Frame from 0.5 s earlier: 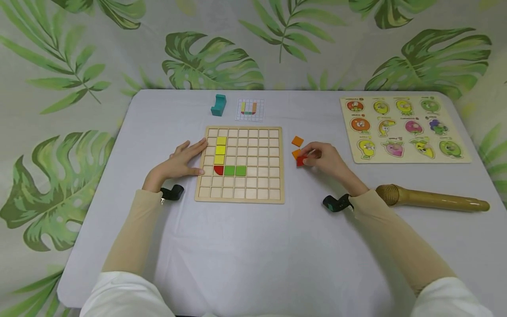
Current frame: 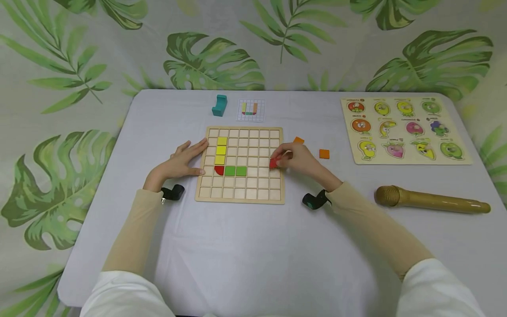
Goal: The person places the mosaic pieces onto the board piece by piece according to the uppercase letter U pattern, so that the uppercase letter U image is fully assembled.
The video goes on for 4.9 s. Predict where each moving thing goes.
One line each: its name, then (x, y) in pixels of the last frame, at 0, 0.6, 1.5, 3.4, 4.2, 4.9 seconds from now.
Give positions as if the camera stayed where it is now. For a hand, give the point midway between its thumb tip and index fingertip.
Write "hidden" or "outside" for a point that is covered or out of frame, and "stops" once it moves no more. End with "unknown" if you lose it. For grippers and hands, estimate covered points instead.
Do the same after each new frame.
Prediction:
red quarter-circle tile: (273, 164) (252, 171) stops
orange square tile: (299, 154) (299, 154) (299, 154) (300, 155) (278, 156) (253, 161)
right hand: (278, 161) (258, 168) (265, 162) (303, 155) (282, 153) (257, 158)

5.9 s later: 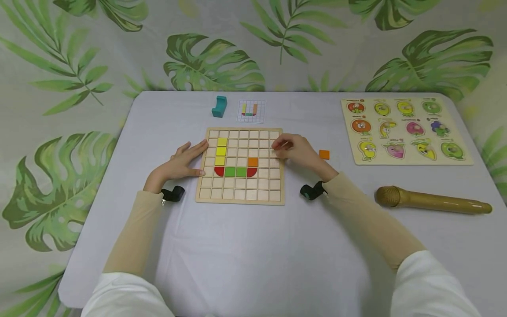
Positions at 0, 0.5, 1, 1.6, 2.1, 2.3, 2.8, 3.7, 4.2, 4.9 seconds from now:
orange square tile: (324, 154) (324, 154) (323, 154) (321, 155) (296, 148) (281, 146) (253, 151) stops
right hand: (278, 151) (316, 146) (326, 151) (323, 153) (298, 144) (283, 143) (256, 147) (265, 143) (296, 134) (302, 139)

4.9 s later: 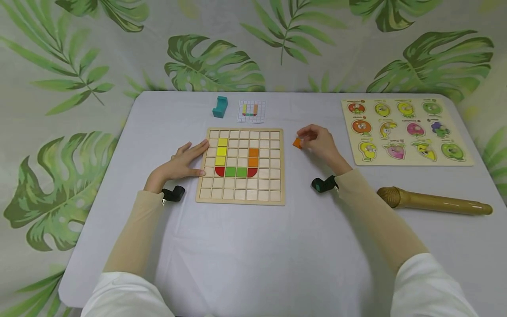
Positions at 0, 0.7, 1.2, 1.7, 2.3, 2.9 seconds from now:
orange square tile: (299, 143) (299, 143) (282, 141) (262, 141) (254, 142) (253, 143)
right hand: (303, 139) (301, 142) (285, 138) (264, 136) (256, 140) (257, 140)

